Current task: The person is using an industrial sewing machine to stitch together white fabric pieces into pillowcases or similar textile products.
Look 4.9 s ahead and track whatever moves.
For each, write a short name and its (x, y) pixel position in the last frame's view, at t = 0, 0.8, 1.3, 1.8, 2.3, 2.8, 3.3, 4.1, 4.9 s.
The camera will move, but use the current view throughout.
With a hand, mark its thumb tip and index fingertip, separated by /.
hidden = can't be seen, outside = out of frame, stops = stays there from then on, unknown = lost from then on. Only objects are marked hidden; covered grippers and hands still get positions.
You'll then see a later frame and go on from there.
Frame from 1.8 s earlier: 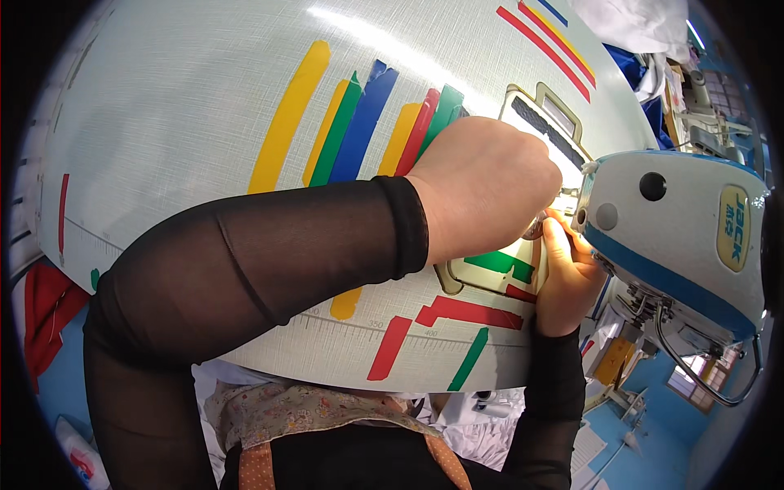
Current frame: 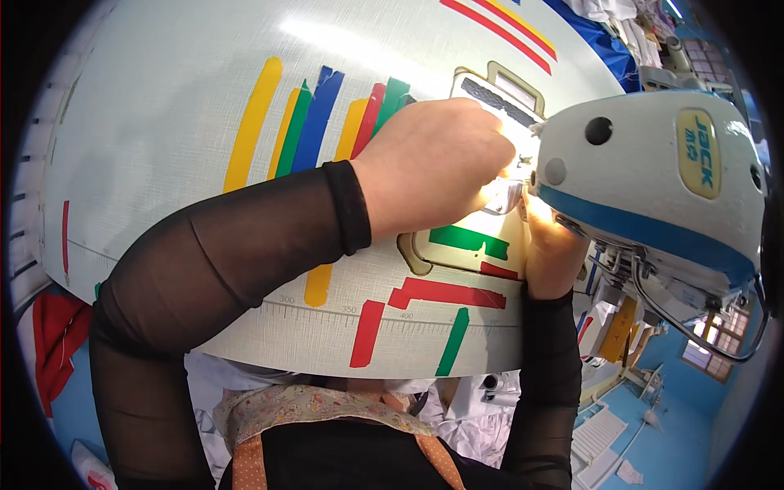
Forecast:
white and pale grey fabric cover: (331, 381) (331, 381) (355, 352) (347, 349) (345, 355) (351, 342) (353, 346) (352, 350) (364, 345)
left hand: (473, 173)/(475, 161) (395, 346)/(425, 350) (326, 362)/(329, 343) (306, 369)/(311, 364) (301, 378)/(307, 376) (327, 351)/(334, 334) (323, 359)/(320, 345) (309, 373)/(327, 376) (328, 370)/(325, 347)
right hand: (529, 197)/(542, 188) (555, 237)/(557, 229) (395, 376)/(394, 366) (387, 385)/(387, 377) (393, 389)/(392, 384) (382, 368)/(385, 345) (393, 368)/(389, 353) (392, 379)/(386, 371) (401, 376)/(410, 368)

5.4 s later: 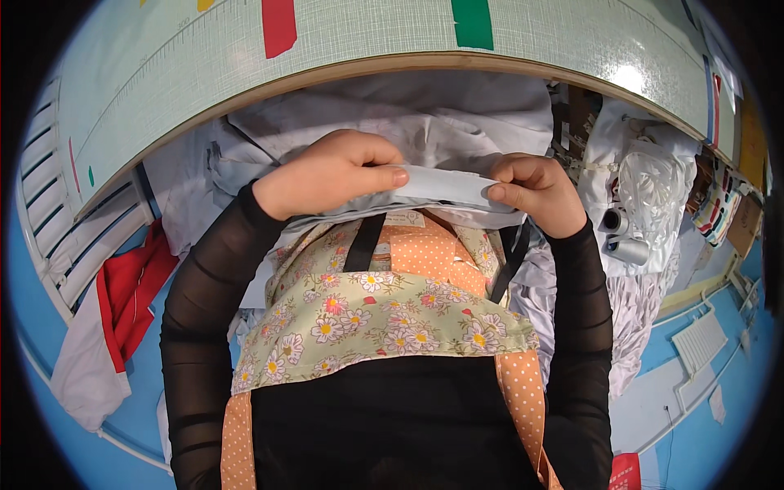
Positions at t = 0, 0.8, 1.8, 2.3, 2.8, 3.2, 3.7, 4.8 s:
white and pale grey fabric cover: (429, 159) (422, 157) (421, 169) (420, 165) (416, 168) (414, 168) (403, 182) (408, 174)
left hand: (401, 181)/(378, 185) (375, 217)/(359, 209) (367, 245)/(344, 228) (363, 226)/(338, 217) (359, 237)/(334, 228) (362, 243)/(335, 229) (334, 267)/(325, 269) (354, 245)/(332, 229)
right hand: (488, 195)/(499, 196) (499, 209)/(504, 202) (507, 233)/(518, 228) (506, 229)/(518, 222) (509, 234)/(525, 232) (510, 241)/(525, 238) (504, 260)/(516, 265) (512, 234)/(523, 238)

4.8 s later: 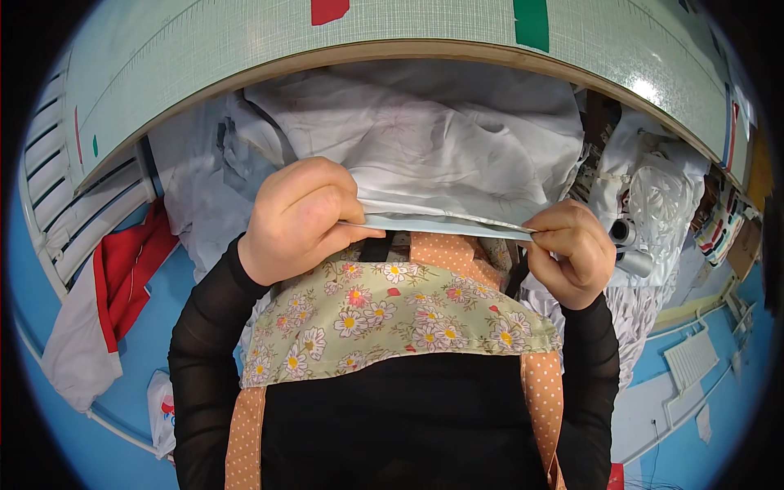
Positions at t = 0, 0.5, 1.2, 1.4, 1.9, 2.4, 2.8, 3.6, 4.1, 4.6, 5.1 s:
left hand: (372, 234)/(353, 216) (377, 221)/(351, 208) (380, 194)/(373, 181) (382, 198)/(379, 184) (365, 230)/(379, 216) (369, 240)/(382, 234) (365, 251)/(355, 258) (362, 259)/(372, 251) (362, 260)/(368, 252) (366, 222)/(361, 210) (353, 174)/(340, 175)
right hand: (531, 236)/(544, 240) (528, 227)/(546, 227) (526, 211)/(533, 203) (524, 212)/(524, 202) (529, 243)/(533, 240) (527, 263)/(531, 251) (529, 254)/(535, 260) (531, 253)/(538, 261) (527, 258)/(534, 259) (545, 227)/(542, 223) (555, 193)/(546, 163)

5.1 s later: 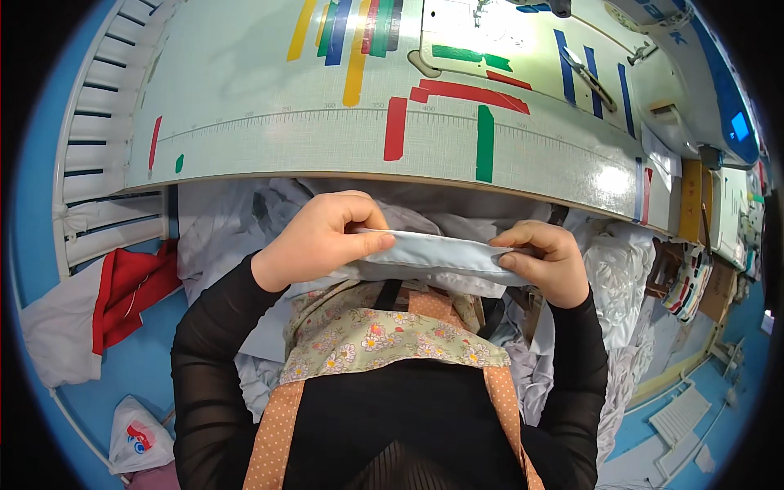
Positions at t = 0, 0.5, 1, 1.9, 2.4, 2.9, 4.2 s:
white and pale grey fabric cover: (435, 245) (439, 242) (448, 217) (440, 147) (440, 141) stops
left hand: (387, 244)/(378, 245) (387, 248)/(394, 232) (393, 176)/(388, 172) (425, 46)/(456, 43) (428, 34)/(457, 32) (433, 29)/(454, 31) (434, 28)/(455, 31)
right hand: (502, 261)/(496, 244) (508, 246)/(513, 243) (533, 207)/(516, 193) (535, 70)/(509, 53) (543, 82)/(549, 86) (538, 76)/(541, 54) (545, 74)/(541, 69)

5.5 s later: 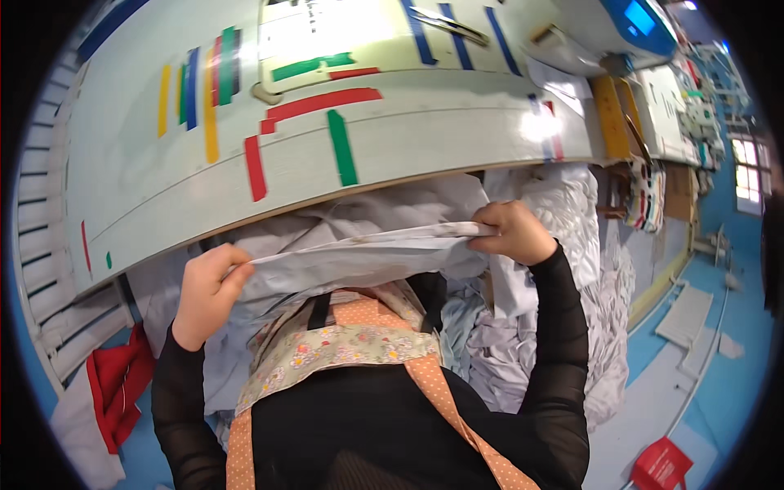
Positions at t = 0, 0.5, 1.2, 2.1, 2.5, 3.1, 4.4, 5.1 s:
white and pale grey fabric cover: (368, 251) (374, 246) (351, 245) (342, 233) (318, 248) (328, 251) (322, 253) (318, 248)
left hand: (250, 269)/(247, 267) (240, 254)/(236, 253) (229, 250)/(224, 247) (245, 199)/(238, 179) (294, 264)/(288, 241) (325, 287)/(320, 281) (313, 296)/(292, 299) (302, 286)/(296, 277)
right hand: (476, 254)/(476, 236) (486, 229)/(484, 219) (444, 263)/(448, 250) (506, 171)/(506, 163) (384, 263)/(373, 244) (387, 274)/(387, 265) (407, 274)/(411, 274) (409, 257)/(415, 258)

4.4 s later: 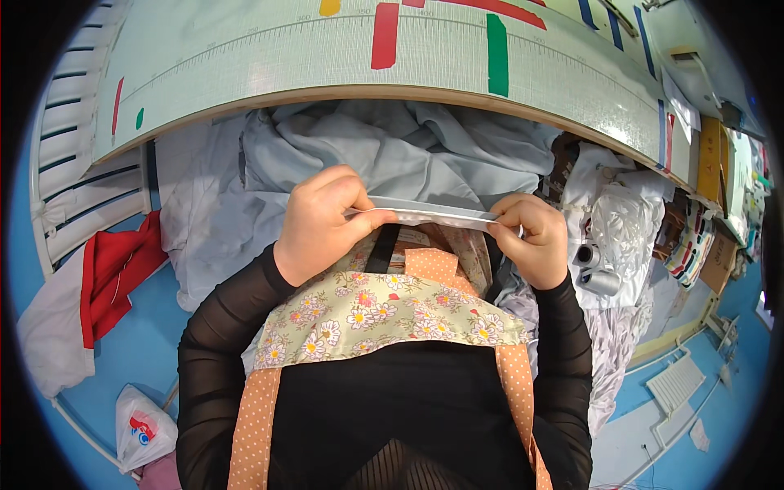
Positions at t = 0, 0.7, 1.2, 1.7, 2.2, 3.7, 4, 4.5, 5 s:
white and pale grey fabric cover: (410, 171) (414, 163) (412, 174) (414, 173) (415, 170) (426, 61) (430, 55) (429, 54) (429, 61)
left hand: (383, 219)/(358, 214) (379, 201)/(375, 189) (372, 227)/(374, 211) (363, 236)/(359, 227) (370, 214)/(343, 208) outside outside outside outside
right hand: (495, 228)/(501, 229) (510, 210)/(519, 212) (514, 225)/(522, 223) (512, 231)/(516, 228) (519, 225)/(526, 227) (532, 1)/outside (547, 7)/(553, 13) (547, 10)/(550, 9) (537, 13)/(552, 23)

